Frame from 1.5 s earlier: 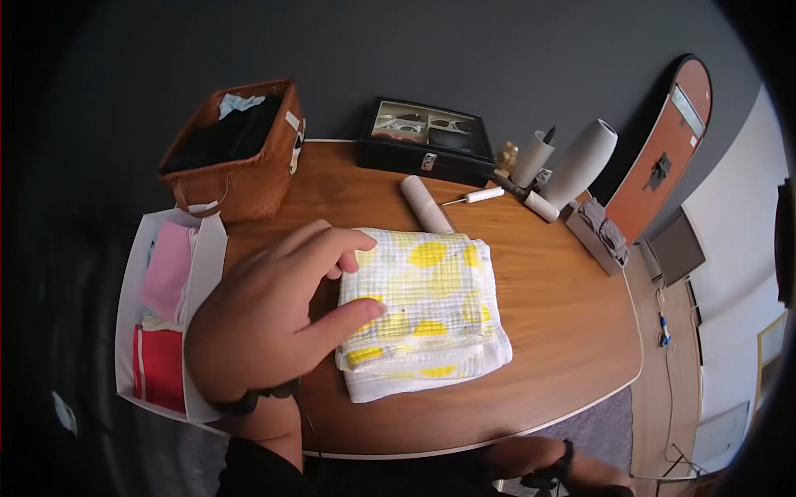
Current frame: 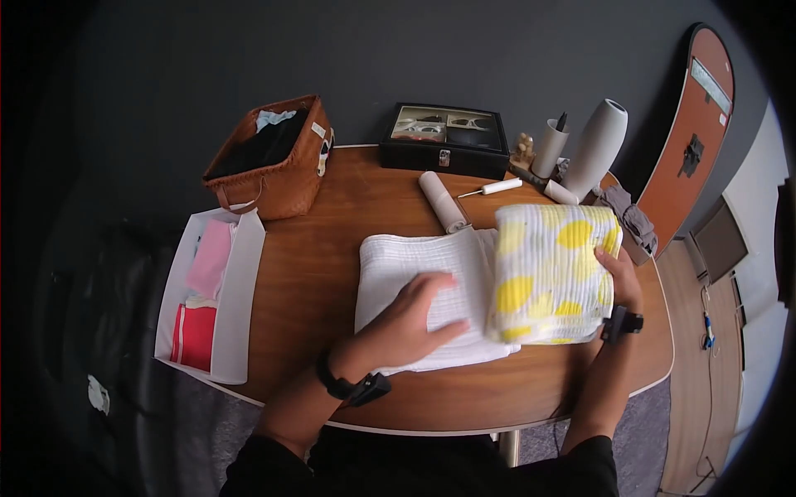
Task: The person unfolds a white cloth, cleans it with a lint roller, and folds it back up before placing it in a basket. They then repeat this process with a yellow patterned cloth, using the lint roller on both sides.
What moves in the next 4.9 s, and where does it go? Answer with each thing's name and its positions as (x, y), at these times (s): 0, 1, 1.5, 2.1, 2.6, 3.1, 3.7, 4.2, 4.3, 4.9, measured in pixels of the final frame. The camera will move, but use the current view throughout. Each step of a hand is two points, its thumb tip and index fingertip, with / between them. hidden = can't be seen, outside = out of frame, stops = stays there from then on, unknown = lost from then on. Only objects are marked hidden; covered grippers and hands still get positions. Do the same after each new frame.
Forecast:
yellow patterned cloth: (555, 273) (586, 261) stops
white cloth: (429, 298) (386, 294) (422, 301) (422, 300) (414, 354) (407, 338) (409, 311) stops
lint roller: (445, 201) (445, 201) (445, 201) (445, 201) (445, 201) (445, 201) (449, 192) (445, 163) (445, 141) (448, 185)
left hand: (457, 325)/(457, 279) (242, 281)/(199, 266) (332, 283)/(314, 254) (313, 256)/(305, 247) (305, 360)/(317, 330) (366, 295)/(353, 257) (412, 277)/(395, 236) (395, 261)/(397, 236) (395, 260)/(397, 235) (390, 245)/(396, 222)
right hand: (599, 247)/(590, 234) (490, 300)/(497, 253) (513, 285)/(520, 243) (529, 264)/(535, 257) (511, 306)/(499, 286) (469, 285)/(474, 249) (485, 193)/(476, 183) (491, 159)/(494, 155) (486, 160)/(490, 156) (459, 216)/(456, 225)

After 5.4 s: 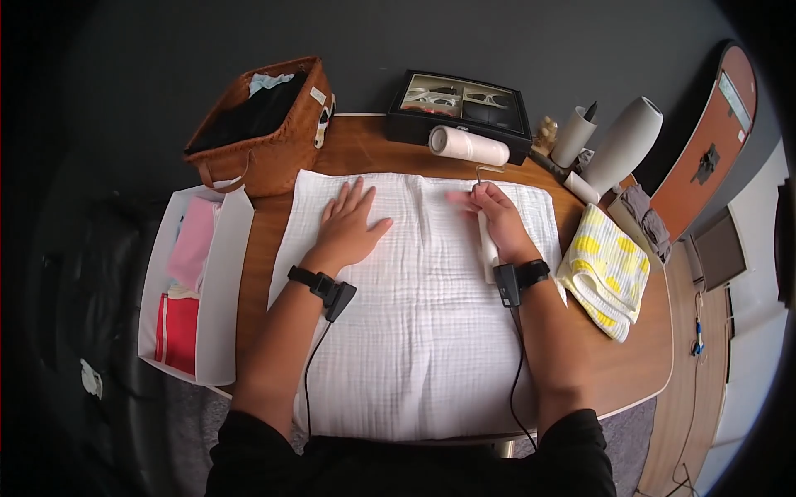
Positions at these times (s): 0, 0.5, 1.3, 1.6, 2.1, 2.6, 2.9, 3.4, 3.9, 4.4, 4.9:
lint roller: (470, 148) (459, 172) (437, 236) (489, 257) (490, 309) (427, 265) (447, 188) (449, 268) (487, 257) (497, 399) (536, 255)
left hand: (386, 221)/(370, 189) (366, 222)/(340, 189) (346, 218)/(336, 192) stops
right hand: (477, 186)/(469, 194) (473, 204)/(478, 189) (512, 269)/(506, 236) (573, 263)/(576, 232) (519, 288)/(527, 277) (455, 286)/(458, 278) (458, 248)/(455, 244) (479, 301)/(472, 297) (505, 317)/(509, 299) (514, 377)/(509, 341) (570, 184)/(574, 187)

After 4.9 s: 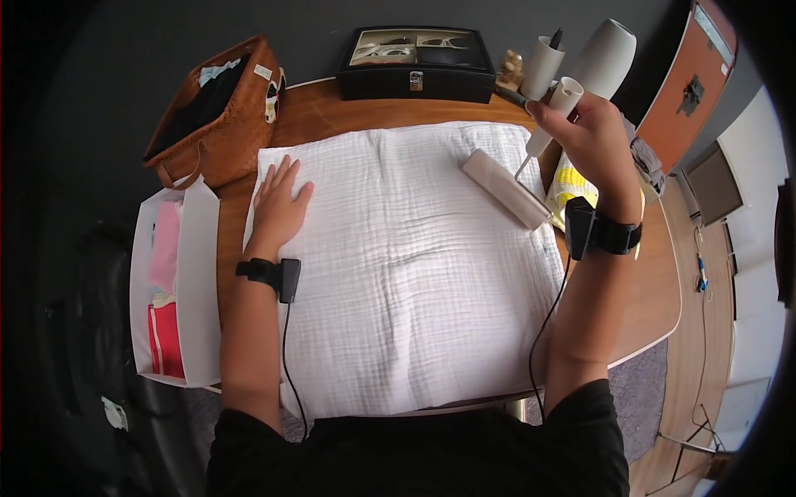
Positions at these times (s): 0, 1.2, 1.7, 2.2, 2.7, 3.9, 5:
lint roller: (509, 188) (528, 149) (490, 275) (485, 115) (483, 267) (399, 331) (463, 350)
right hand: (536, 103)/(543, 109) (520, 116)/(537, 113) (519, 261)/(516, 226) (510, 153)/(507, 131) (534, 305)/(517, 256) (487, 382)/(459, 383) (536, 350)/(499, 322)

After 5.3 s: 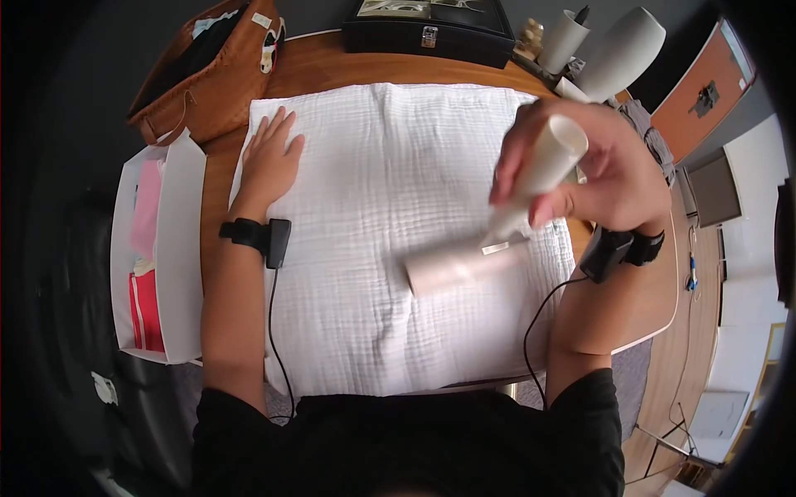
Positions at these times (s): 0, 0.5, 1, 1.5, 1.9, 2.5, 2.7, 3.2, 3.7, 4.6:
lint roller: (468, 261) (475, 128) (515, 244) (514, 296) (510, 304) (520, 169) (519, 170) (519, 168) (512, 170) (483, 108)
right hand: (533, 243)/(514, 176) (515, 154)/(500, 125) (556, 177)/(526, 130) (500, 176)/(507, 139) (502, 179)/(520, 151) (548, 85)/(571, 96) (546, 67)/(549, 61) (545, 55)/(548, 53) (532, 24)/(535, 43) (504, 56)/(515, 90)

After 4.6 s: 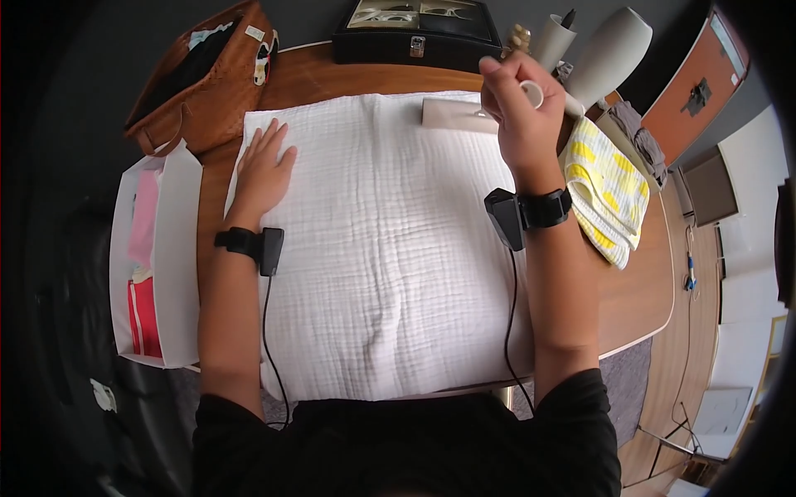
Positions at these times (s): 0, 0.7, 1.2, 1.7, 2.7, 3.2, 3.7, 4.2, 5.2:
lint roller: (463, 116) (461, 167) (442, 114) (480, 207) (417, 124) (422, 146) (420, 171) (391, 155) (354, 124)
right hand: (481, 64)/(494, 96) (514, 54)/(528, 92) (470, 81)/(493, 110) (495, 40)/(527, 88) (465, 72)/(485, 112) (471, 60)/(489, 104) (465, 67)/(491, 111) (420, 100)/(456, 138) (381, 134)/(411, 148)

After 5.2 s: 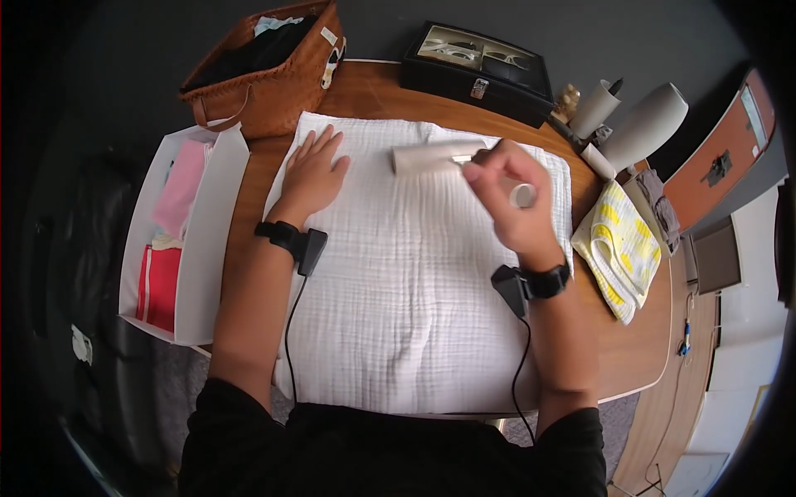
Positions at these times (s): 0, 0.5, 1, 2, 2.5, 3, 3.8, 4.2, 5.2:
lint roller: (440, 157) (472, 237) (501, 257) (541, 305) (432, 311) (510, 342) (507, 293) (416, 355) (419, 366)
right hand: (463, 173)/(485, 190) (573, 267)/(583, 249) (574, 187)/(567, 192) (550, 270)/(529, 270) (507, 278)/(463, 285) (518, 329)/(479, 324) (495, 377)/(461, 392) (458, 431)/(435, 455) (450, 434)/(421, 459)

